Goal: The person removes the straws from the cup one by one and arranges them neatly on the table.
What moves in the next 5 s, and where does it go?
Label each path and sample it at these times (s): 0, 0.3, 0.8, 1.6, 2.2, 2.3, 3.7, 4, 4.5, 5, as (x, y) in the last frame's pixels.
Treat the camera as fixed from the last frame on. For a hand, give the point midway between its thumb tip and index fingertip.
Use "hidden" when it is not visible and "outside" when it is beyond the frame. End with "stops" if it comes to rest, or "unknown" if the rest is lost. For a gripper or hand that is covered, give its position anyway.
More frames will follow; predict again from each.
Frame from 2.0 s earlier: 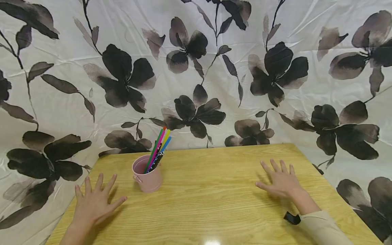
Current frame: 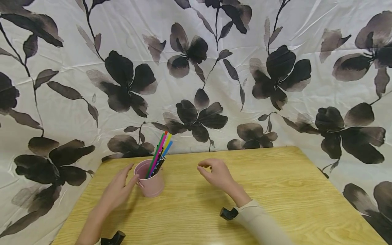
blue straw: (162, 158) (162, 158) (162, 158) (162, 158) (161, 159) (160, 160) (194, 130) (196, 144) (192, 160) (190, 177)
left hand: (131, 168) (134, 167) (134, 167) (133, 164) (135, 163) stops
right hand: (192, 166) (180, 164) (167, 158) (162, 152) (158, 152) (157, 153) (193, 109) (192, 119) (187, 136) (184, 151)

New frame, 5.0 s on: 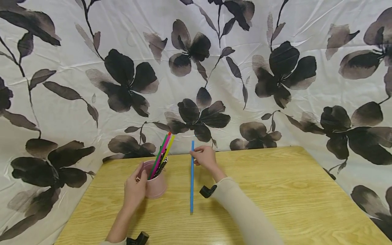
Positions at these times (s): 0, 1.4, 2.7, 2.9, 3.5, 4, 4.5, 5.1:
blue straw: (192, 177) (188, 190) (187, 189) stops
right hand: (186, 151) (182, 164) (180, 168) (180, 167) (180, 167) (180, 166) (170, 155) (161, 150)

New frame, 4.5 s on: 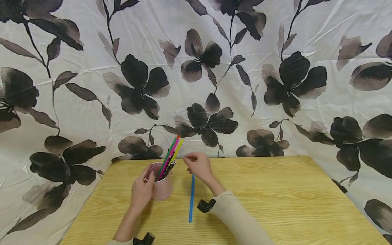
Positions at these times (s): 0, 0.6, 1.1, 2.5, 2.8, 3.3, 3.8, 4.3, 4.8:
yellow straw: (172, 159) (173, 159) (172, 160) (211, 154) (211, 162) (207, 176) (203, 186) (202, 189) (201, 191)
right hand: (179, 158) (170, 153) (167, 154) (206, 131) (204, 139) (200, 153) (196, 162) (195, 167) (193, 170)

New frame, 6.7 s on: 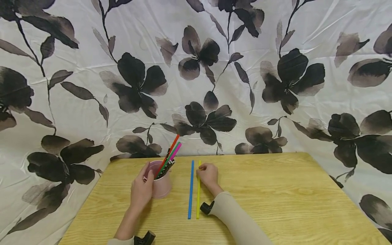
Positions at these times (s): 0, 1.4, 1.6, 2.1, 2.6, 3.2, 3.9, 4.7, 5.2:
pink straw: (169, 161) (169, 161) (169, 161) (169, 161) (169, 161) (169, 161) (183, 146) (212, 154) (211, 168)
right hand: (193, 168) (194, 169) (193, 169) (191, 165) (180, 148) (166, 155) (186, 135) (215, 128) (209, 146)

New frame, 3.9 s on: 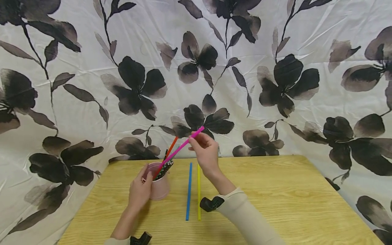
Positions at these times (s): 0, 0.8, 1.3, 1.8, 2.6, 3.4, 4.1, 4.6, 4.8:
pink straw: (181, 147) (210, 156) (209, 169) (210, 181) (208, 191) stops
right hand: (185, 136) (213, 130) (207, 147) (203, 159) (199, 170) stops

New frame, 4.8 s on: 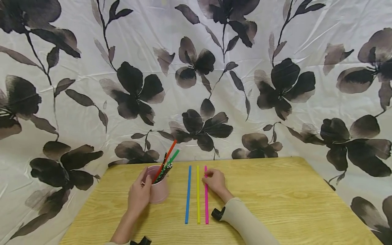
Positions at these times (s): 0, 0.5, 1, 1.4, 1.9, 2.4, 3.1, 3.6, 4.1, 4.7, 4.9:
green straw: (166, 167) (166, 167) (166, 167) (166, 167) (166, 167) (166, 167) (166, 167) (166, 167) (164, 168) (171, 162) (181, 165)
right hand: (198, 174) (198, 174) (198, 175) (199, 175) (199, 172) (192, 165) (172, 159) (164, 162) (161, 163) (170, 151) (180, 145)

